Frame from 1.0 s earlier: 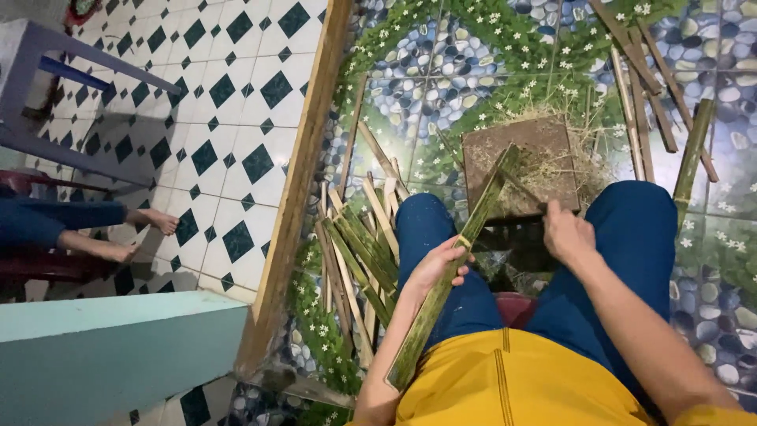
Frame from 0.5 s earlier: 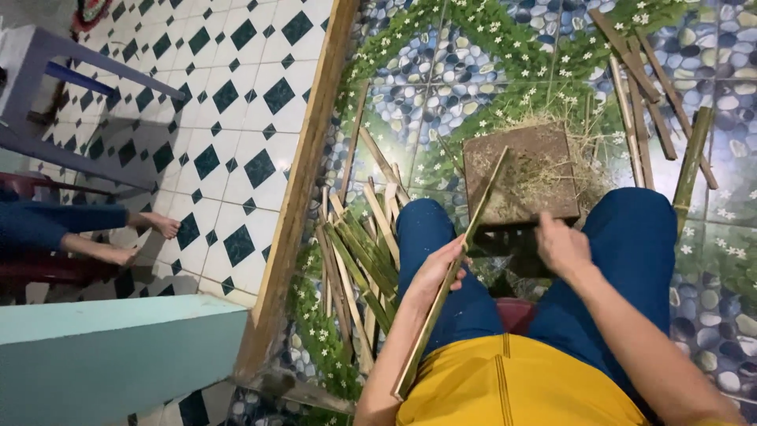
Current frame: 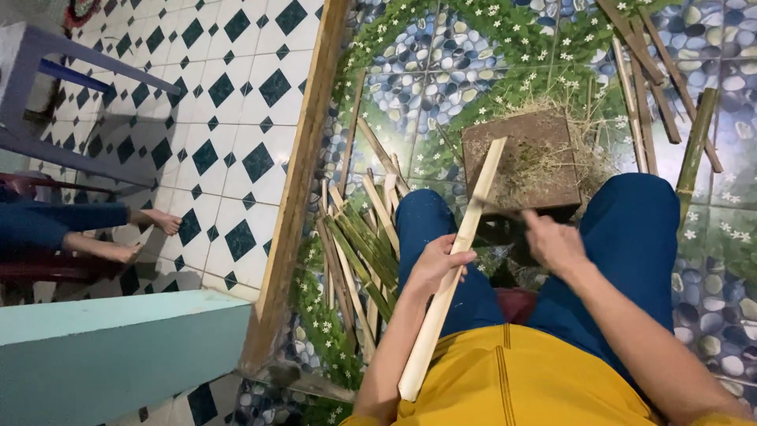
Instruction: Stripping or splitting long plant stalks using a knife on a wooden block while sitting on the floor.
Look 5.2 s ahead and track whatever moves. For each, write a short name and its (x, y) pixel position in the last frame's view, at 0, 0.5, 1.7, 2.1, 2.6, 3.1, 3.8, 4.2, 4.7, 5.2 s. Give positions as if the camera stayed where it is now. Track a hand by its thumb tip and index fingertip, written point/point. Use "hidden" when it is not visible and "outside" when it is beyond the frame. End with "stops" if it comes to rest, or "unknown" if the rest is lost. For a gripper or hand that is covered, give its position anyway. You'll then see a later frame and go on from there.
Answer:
split bamboo strip: (454, 267) (452, 255) (446, 278) (443, 275) (444, 279) (451, 275) (450, 278) (452, 270) stops
dark-bladed knife: (509, 212) (499, 210) (513, 198) (475, 237) (505, 204) (480, 228) (494, 208) (497, 217) (511, 208) (512, 200)
left hand: (476, 256)/(461, 237) (465, 257)/(459, 231) (455, 279)/(457, 247) (447, 272)/(453, 243) (447, 278)/(454, 246) (454, 275)/(459, 243) (452, 276)/(458, 245) (460, 266)/(459, 239) (460, 266)/(461, 238) (464, 262)/(461, 239)
right hand: (532, 236)/(522, 217) (526, 232)/(521, 217) (532, 221)/(527, 212) (514, 248)/(494, 230) (531, 227)/(525, 214) (516, 246)/(504, 232) (529, 231)/(519, 219) (523, 238)/(519, 227) (535, 234)/(531, 226) (534, 226)/(535, 220)

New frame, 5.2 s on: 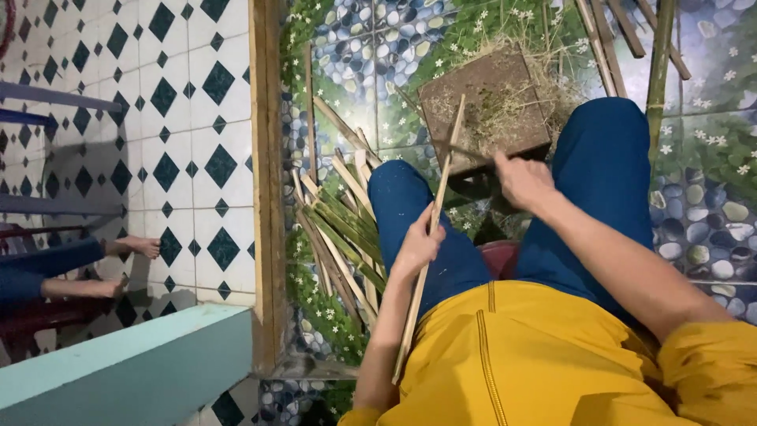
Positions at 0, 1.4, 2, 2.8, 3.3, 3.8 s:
split bamboo strip: (431, 237) (441, 222) (437, 220) (437, 219) (438, 220) (439, 226)
dark-bladed knife: (478, 156) (490, 141) (478, 174) (464, 183) (471, 184) (500, 127)
left hand: (440, 231)/(434, 208) (450, 198)/(454, 184) (443, 193)/(444, 177) (443, 193)/(441, 181) (446, 195)/(441, 180) (448, 205)/(443, 182)
right hand: (504, 179)/(505, 172) (510, 166)/(516, 156) (498, 190)/(496, 178) (493, 201)/(488, 186) (508, 201)/(499, 184) (520, 155)/(524, 148)

